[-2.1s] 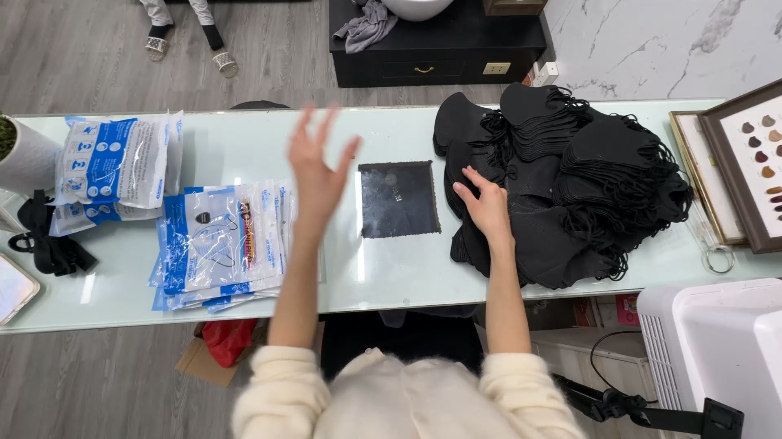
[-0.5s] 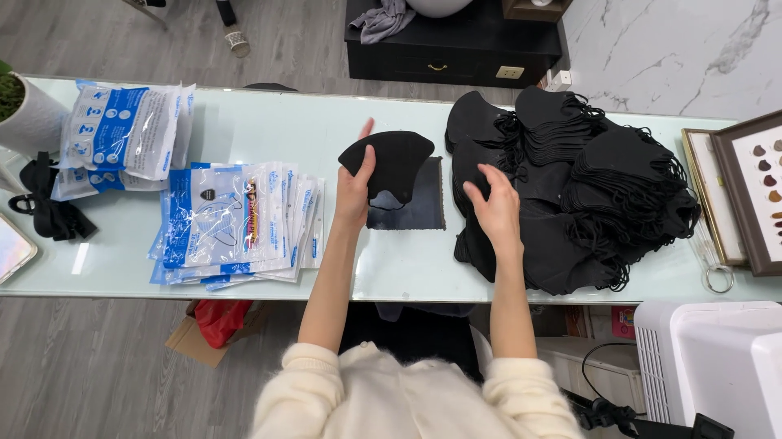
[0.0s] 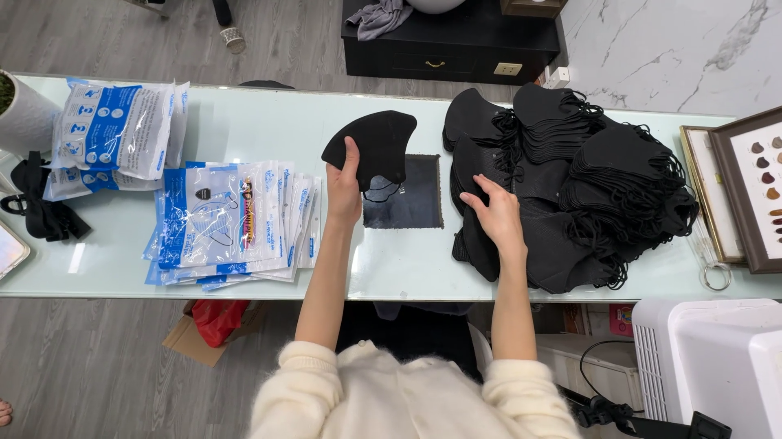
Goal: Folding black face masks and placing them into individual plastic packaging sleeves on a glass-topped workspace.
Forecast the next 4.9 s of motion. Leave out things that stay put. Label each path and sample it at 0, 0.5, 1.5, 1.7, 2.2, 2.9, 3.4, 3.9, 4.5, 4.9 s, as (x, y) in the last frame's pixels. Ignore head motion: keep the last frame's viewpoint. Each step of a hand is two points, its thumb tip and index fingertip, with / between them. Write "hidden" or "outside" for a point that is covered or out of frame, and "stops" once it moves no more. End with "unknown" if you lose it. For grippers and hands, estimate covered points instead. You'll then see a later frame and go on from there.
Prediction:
stack of black face masks: (373, 145) (354, 147) (446, 164) (418, 174) (387, 153) (397, 145) (406, 167) (402, 166) (397, 160) (379, 145)
black face mask: hidden hidden hidden hidden (477, 167) (402, 180) (412, 171) hidden hidden hidden
black face mask: hidden hidden hidden hidden hidden hidden hidden (475, 169) (478, 162) (411, 201)
left hand: (348, 143)/(361, 128) (324, 141)/(347, 140) (422, 168)/(421, 194) (421, 167)/(423, 162) (377, 148)/(388, 139) (369, 152)/(396, 146) (409, 166)/(411, 155) (394, 164)/(404, 157) (390, 155)/(401, 154) (360, 141)/(389, 157)
right hand: (462, 194)/(475, 177) (473, 193)/(472, 178) (492, 164)/(491, 156) (459, 171)/(453, 163) (469, 187)/(473, 172) (432, 166)/(431, 161) (433, 160)/(445, 151) (458, 192)/(473, 168) (483, 182)/(480, 171) (444, 185)/(440, 179)

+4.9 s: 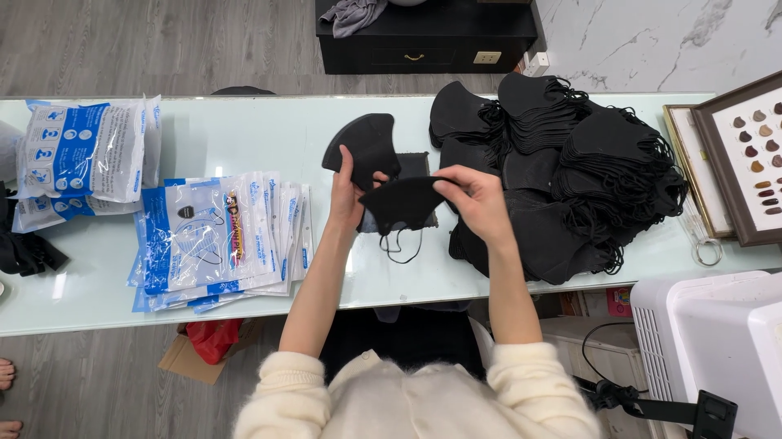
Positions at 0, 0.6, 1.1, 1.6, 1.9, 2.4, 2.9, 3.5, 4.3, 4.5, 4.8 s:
stack of black face masks: (364, 146) (392, 155) (393, 174) (389, 165) (387, 162) (362, 142) (401, 168) (390, 161) (381, 152) (367, 143) (390, 150)
black face mask: (402, 201) (399, 172) hidden hidden hidden hidden hidden hidden hidden hidden hidden
black face mask: hidden hidden hidden (466, 166) (466, 164) (411, 183) (406, 172) hidden hidden hidden hidden
black face mask: hidden hidden hidden hidden hidden hidden hidden (461, 167) (462, 152) (441, 174) (408, 205)
left hand: (345, 143)/(376, 158) (346, 156)/(409, 165) (402, 181)/(401, 164) (389, 170)/(388, 153) (387, 168)/(386, 150) (354, 148)/(375, 152) (384, 168)/(411, 173) (392, 175)/(389, 158) (383, 162)/(377, 147) (344, 153)/(374, 144) (384, 155)/(401, 154)
right hand: (434, 183)/(429, 177) (428, 156)/(432, 152) (419, 150)/(409, 146) (450, 187)/(461, 166) (466, 182)/(463, 171) (454, 172)/(447, 167) (434, 155)/(437, 157) (452, 170)/(462, 152) (476, 170)/(470, 157) (472, 170)/(463, 164) (431, 186)/(423, 181)

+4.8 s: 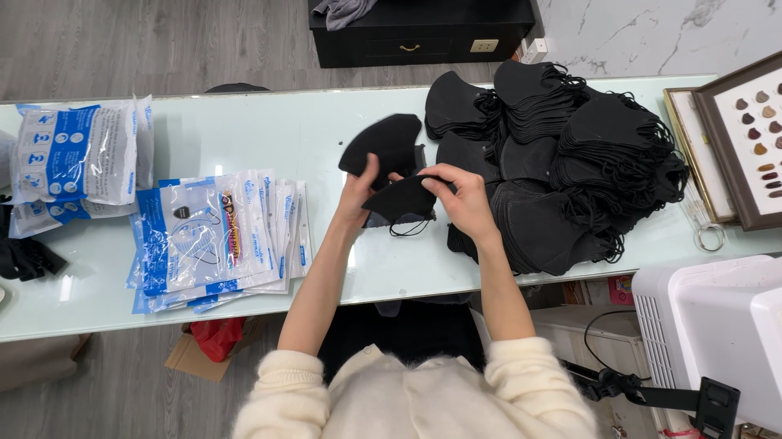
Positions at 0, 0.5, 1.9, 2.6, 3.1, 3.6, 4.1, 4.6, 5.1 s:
stack of black face masks: (382, 144) (400, 171) (393, 163) (380, 153) (363, 145) (389, 157) (389, 172) (381, 153) (371, 148)
black face mask: hidden hidden hidden (460, 159) (451, 149) (396, 175) hidden hidden hidden
left hand: (376, 149)/(394, 147) (405, 177)/(410, 159) (399, 175)/(396, 161) (384, 162)/(382, 147) (365, 149)/(369, 142) (336, 152)/(404, 151) (403, 185)/(395, 160) (382, 165)/(375, 147) (376, 157)/(370, 141)
right hand: (425, 179)/(417, 174) (437, 175)/(430, 175) (434, 151)/(433, 129) (452, 185)/(459, 163) (470, 157)/(462, 151) (427, 151)/(424, 149) (414, 151)/(409, 140) (447, 181)/(458, 160) (456, 176)/(450, 166)

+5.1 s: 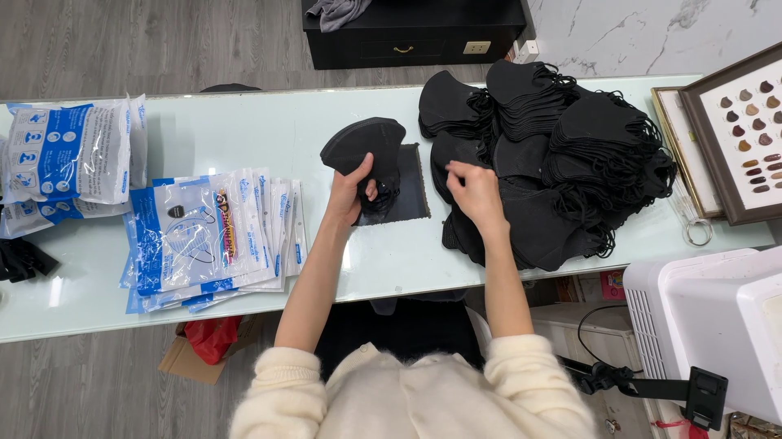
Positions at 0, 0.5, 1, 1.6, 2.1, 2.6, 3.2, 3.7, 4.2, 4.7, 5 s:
stack of black face masks: (367, 146) (379, 140) (392, 165) (377, 154) (374, 150) (356, 141) (387, 162) (387, 169) (375, 148) (369, 146) (368, 145)
black face mask: (455, 156) (383, 188) hidden hidden hidden hidden hidden hidden hidden hidden hidden
black face mask: hidden hidden hidden (453, 159) (455, 158) (445, 146) (392, 164) hidden hidden hidden hidden
left hand: (372, 155)/(366, 140) (340, 144)/(374, 140) (397, 180)/(394, 158) (381, 166)/(377, 148) (380, 161)/(374, 143) (346, 143)/(363, 143) (393, 178)/(392, 159) (395, 176)/(401, 167) (373, 158)/(379, 150) (369, 155)/(373, 148) (368, 152)/(370, 147)
right hand: (451, 174)/(445, 164) (409, 164)/(403, 158) (422, 143)/(424, 127) (432, 176)/(452, 148) (458, 170)/(456, 160) (479, 147)/(472, 138) (416, 141)/(417, 138) (405, 143)/(402, 137) (439, 178)/(452, 155) (447, 183)/(451, 162) (452, 179)/(451, 166)

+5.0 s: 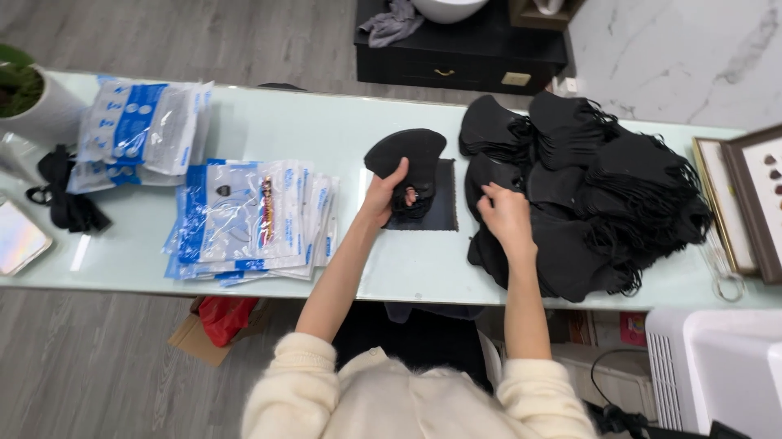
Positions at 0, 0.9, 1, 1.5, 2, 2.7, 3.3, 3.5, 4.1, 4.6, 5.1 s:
stack of black face masks: (408, 155) (417, 169) (424, 176) (424, 182) (417, 162) (400, 151) (425, 163) (427, 170) (428, 176) (414, 162) (414, 160)
black face mask: (487, 178) (429, 180) hidden hidden hidden hidden hidden hidden hidden hidden hidden
black face mask: hidden hidden hidden hidden (490, 180) (490, 177) (433, 181) (434, 179) hidden hidden hidden
left hand: (408, 161)/(410, 157) (378, 162)/(437, 169) (410, 171)/(431, 165) (432, 187)/(433, 172) (418, 173)/(413, 160) (406, 162)/(406, 151) (379, 159)/(441, 162) (412, 177)/(432, 170) (437, 202)/(437, 175) (420, 176)/(420, 168) (419, 176)/(418, 163)
right hand: (485, 198)/(485, 185) (464, 160)/(464, 157) (459, 162)/(463, 158) (449, 165)/(443, 154) (482, 200)/(494, 183) (498, 187)/(490, 179) (468, 160)/(462, 161) (471, 158)/(466, 161) (458, 158)/(460, 145) (475, 183)/(486, 165) (477, 208)/(490, 183)

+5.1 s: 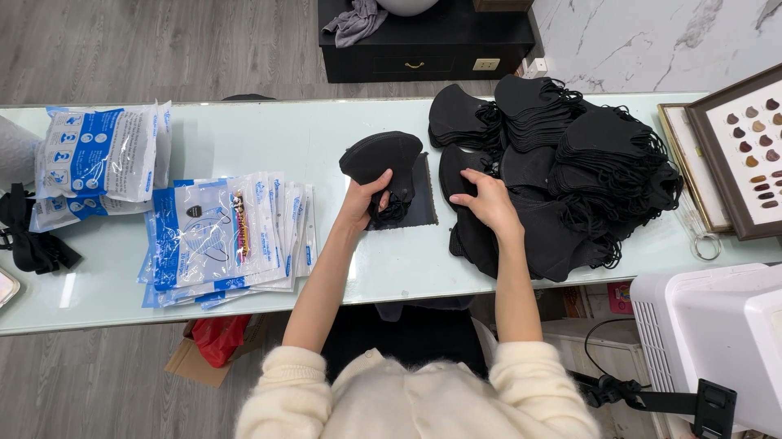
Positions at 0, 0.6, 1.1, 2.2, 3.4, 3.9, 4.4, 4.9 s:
black face mask: (461, 169) (461, 169) (462, 170) (396, 180) hidden hidden hidden hidden
black face mask: hidden hidden hidden hidden hidden (460, 170) (463, 164) (397, 185)
left hand: (391, 172)/(388, 160) (393, 174)/(388, 158) (393, 173)/(387, 156) (340, 155)/(403, 153) (400, 177)/(397, 162) (388, 167)/(386, 155) (387, 167)/(382, 156) (362, 151)/(394, 151)
right hand: (452, 198)/(463, 172) (452, 201)/(463, 176) (449, 193)/(462, 176) (424, 160)/(420, 159) (434, 155)/(435, 140) (451, 199)/(463, 174) (471, 171)/(464, 159) (424, 169)/(421, 167)

